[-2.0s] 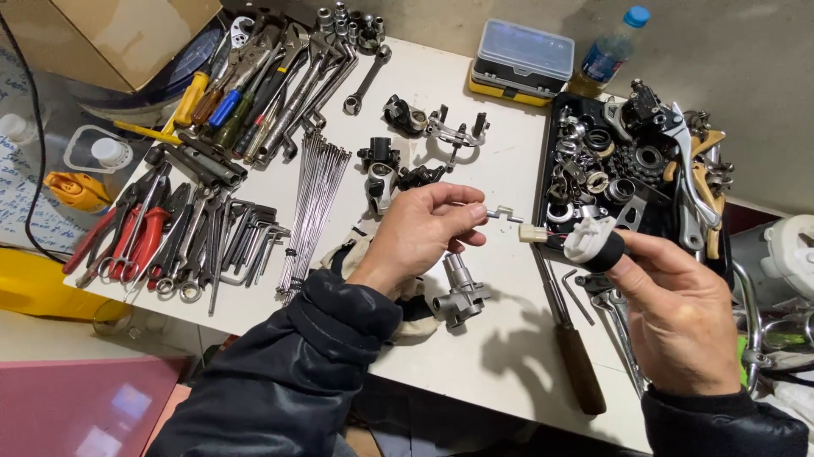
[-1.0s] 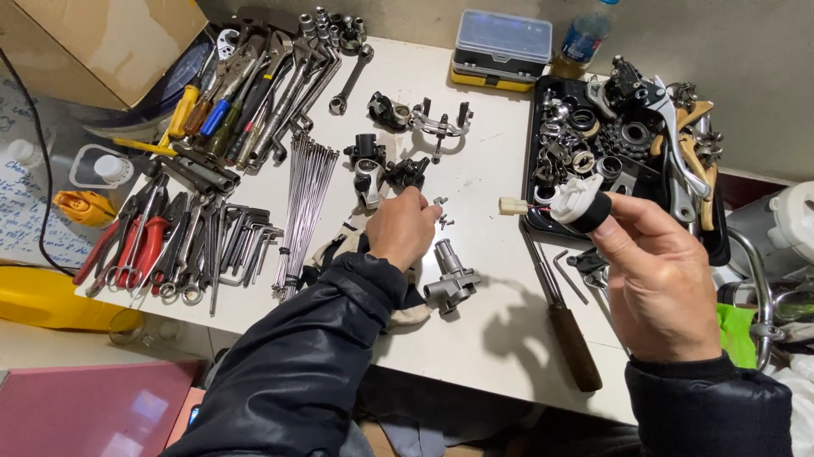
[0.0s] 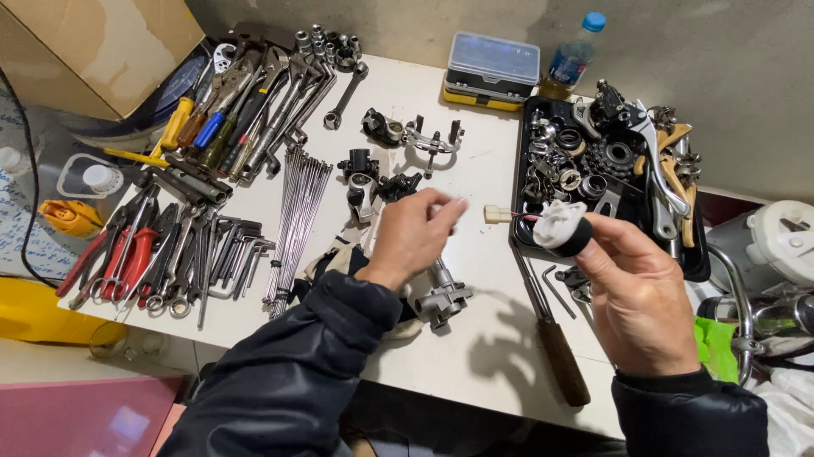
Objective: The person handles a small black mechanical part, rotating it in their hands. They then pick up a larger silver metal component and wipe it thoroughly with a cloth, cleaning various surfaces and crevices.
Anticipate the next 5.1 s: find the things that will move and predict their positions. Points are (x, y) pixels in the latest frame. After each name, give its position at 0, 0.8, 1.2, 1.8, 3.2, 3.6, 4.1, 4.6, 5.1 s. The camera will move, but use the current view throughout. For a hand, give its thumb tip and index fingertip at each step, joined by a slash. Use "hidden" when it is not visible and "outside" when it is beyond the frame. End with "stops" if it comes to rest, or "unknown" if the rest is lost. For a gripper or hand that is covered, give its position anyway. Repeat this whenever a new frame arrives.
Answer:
black and white switch with wire and connector: (562, 228) (527, 237) (523, 228) (529, 238) (548, 247) (557, 249) (538, 253) stops
left hand: (465, 204)/(460, 213) (513, 252)/(524, 221) (512, 251)/(512, 214) (517, 256)/(523, 219) (531, 288)/(541, 224) (540, 285)/(550, 225) (542, 281)/(550, 231) (540, 276)/(542, 240) (539, 277)/(541, 240)
right hand: (578, 247)/(575, 214) (543, 249)/(560, 227) (542, 257)/(553, 222) (523, 269)/(527, 239) (565, 268)/(538, 227) (582, 268)/(538, 238) (541, 276)/(541, 251) (538, 278)/(536, 244) (536, 278)/(537, 257)

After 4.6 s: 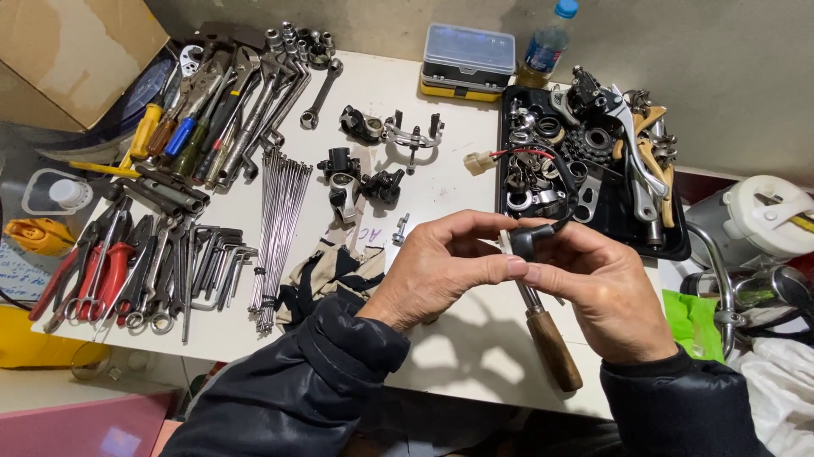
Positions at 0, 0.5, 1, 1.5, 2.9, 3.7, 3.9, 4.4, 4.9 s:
black and white switch with wire and connector: (521, 244) (520, 244) (522, 244) (524, 244) (519, 241) (522, 245) (523, 246) (515, 248) (516, 261)
right hand: (520, 270)/(516, 234) (518, 270)/(517, 248) (542, 244)/(529, 220) (547, 235)/(531, 225) (541, 249)/(536, 224) (533, 254)/(533, 230) (534, 257)/(536, 233) (561, 241)/(552, 215) (570, 233)/(561, 211)

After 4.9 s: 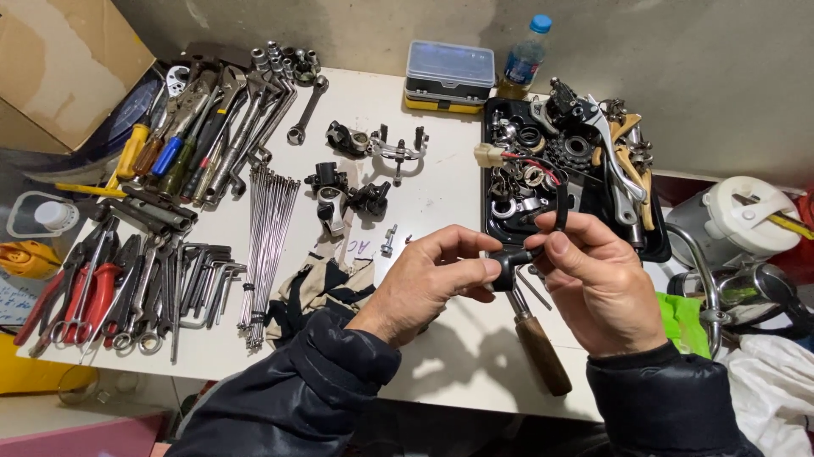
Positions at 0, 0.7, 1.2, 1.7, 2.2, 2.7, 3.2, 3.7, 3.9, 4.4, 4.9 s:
black and white switch with wire and connector: (502, 269) (500, 278) (502, 285) (489, 311) (507, 344) (523, 344) (505, 348) (534, 335) (530, 327) (507, 291) (495, 297)
left hand: (498, 267)/(501, 253) (498, 281)/(506, 261) (500, 289)/(508, 268) (481, 235)/(494, 199) (491, 247)/(495, 227) (491, 245)/(492, 236) (468, 220)/(483, 227) (473, 223)/(482, 223) (473, 231)/(481, 221) (458, 318)/(429, 295) (439, 328)/(429, 290)
right hand: (553, 241)/(544, 219) (563, 242)/(552, 222) (563, 243)/(557, 228) (536, 258)/(523, 243) (505, 271)/(489, 267) (498, 275)/(485, 275) (503, 276)/(489, 267) (513, 272)/(491, 266) (515, 267)/(491, 258) (530, 251)/(528, 249) (509, 275)/(509, 271)

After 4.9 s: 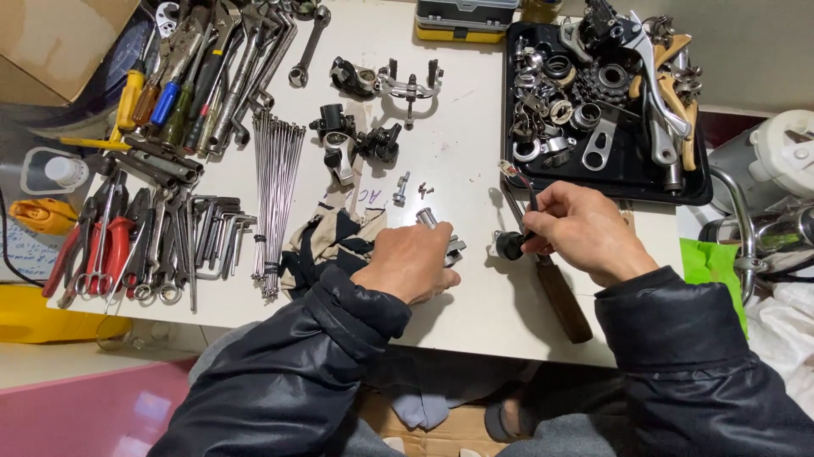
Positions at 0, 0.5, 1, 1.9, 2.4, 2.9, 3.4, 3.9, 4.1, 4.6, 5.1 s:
silver metal lock housing: (443, 241) (442, 242) (440, 240) (480, 217) (481, 215) (481, 212) (478, 208) (471, 196) (470, 191) (472, 173) (475, 166)
left hand: (449, 277)/(440, 239) (446, 276)/(443, 235) (443, 269)/(441, 233) (474, 231)/(471, 190) (459, 177)/(478, 191) (460, 178)/(477, 186) (465, 180)/(477, 178) (466, 177)/(466, 186) (473, 170)/(478, 175) (476, 174)/(464, 157) (483, 180)/(471, 147)
right hand: (525, 221)/(525, 217) (519, 213)/(515, 206) (525, 211)/(532, 184) (503, 209)/(491, 201) (505, 206)/(497, 200) (508, 203)/(497, 196) (508, 197)/(496, 188) (506, 192)/(494, 179) (504, 191)/(491, 177) (519, 174)/(501, 165) (501, 191)/(496, 169)

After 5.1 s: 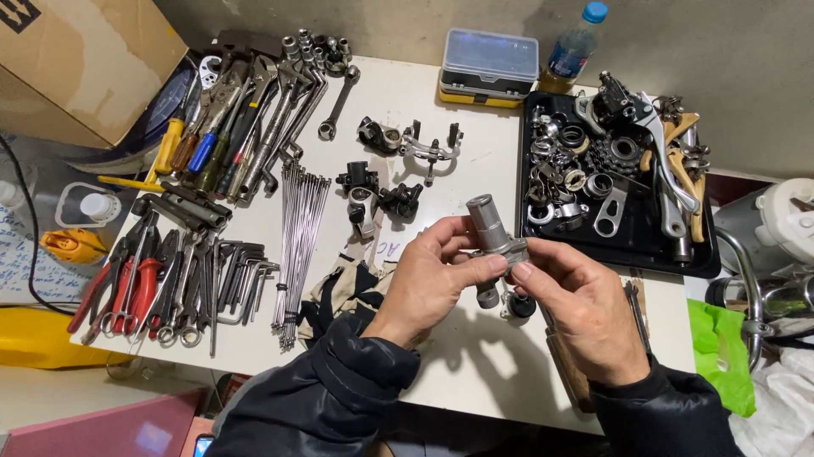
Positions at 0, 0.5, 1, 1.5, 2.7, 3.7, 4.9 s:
silver metal lock housing: (495, 244) (495, 250) (496, 247) (493, 253) (469, 249) (480, 249) (462, 233)
left hand: (504, 262)/(491, 225) (507, 260)/(499, 238) (507, 260)/(503, 226) (504, 268)/(498, 226) (465, 231)/(469, 238) (483, 225)/(481, 238) (462, 207)/(458, 222)
right hand: (519, 270)/(513, 243) (516, 277)/(507, 241) (517, 276)/(509, 234) (512, 281)/(506, 239) (678, 280)/(676, 289) (621, 350)/(630, 353) (590, 285)/(602, 262)

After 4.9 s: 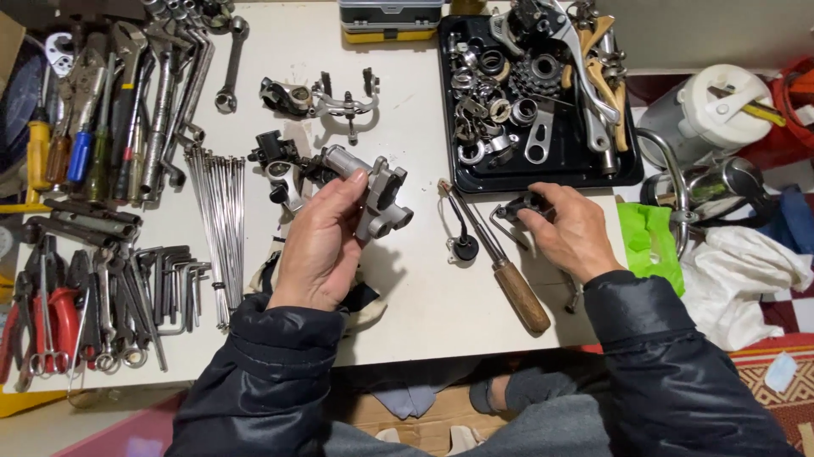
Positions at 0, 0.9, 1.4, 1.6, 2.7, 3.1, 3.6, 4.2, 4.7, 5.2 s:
black and white switch with wire and connector: (464, 249) (464, 249) (464, 249) (464, 249) (464, 249) (464, 249) (464, 249) (454, 186) (439, 138) (426, 148)
silver metal lock housing: (374, 193) (309, 175) (298, 169) (296, 168) (296, 169) (289, 166) (199, 149) (220, 155) (223, 153) (238, 155)
dark metal cylinder with flange: (520, 207) (425, 139) (414, 124) (405, 126) (409, 126) (399, 96) (367, 104) stops
left hand: (367, 166)/(368, 182) (290, 148)/(306, 155) (284, 149)/(302, 151) (283, 140)/(302, 144) (283, 138)/(302, 141) (272, 138)/(291, 141) (164, 127)/(196, 132) (179, 140)/(209, 129) (181, 141)/(211, 129) (199, 140)/(232, 123)
right hand: (524, 212)/(533, 187) (439, 147)/(427, 122) (426, 128)/(424, 105) (421, 131)/(426, 105) (418, 130)/(417, 96) (407, 97)/(409, 72) (414, 193)/(443, 186) (463, 143)/(472, 165) (441, 94)/(448, 112) (414, 116)/(434, 100)

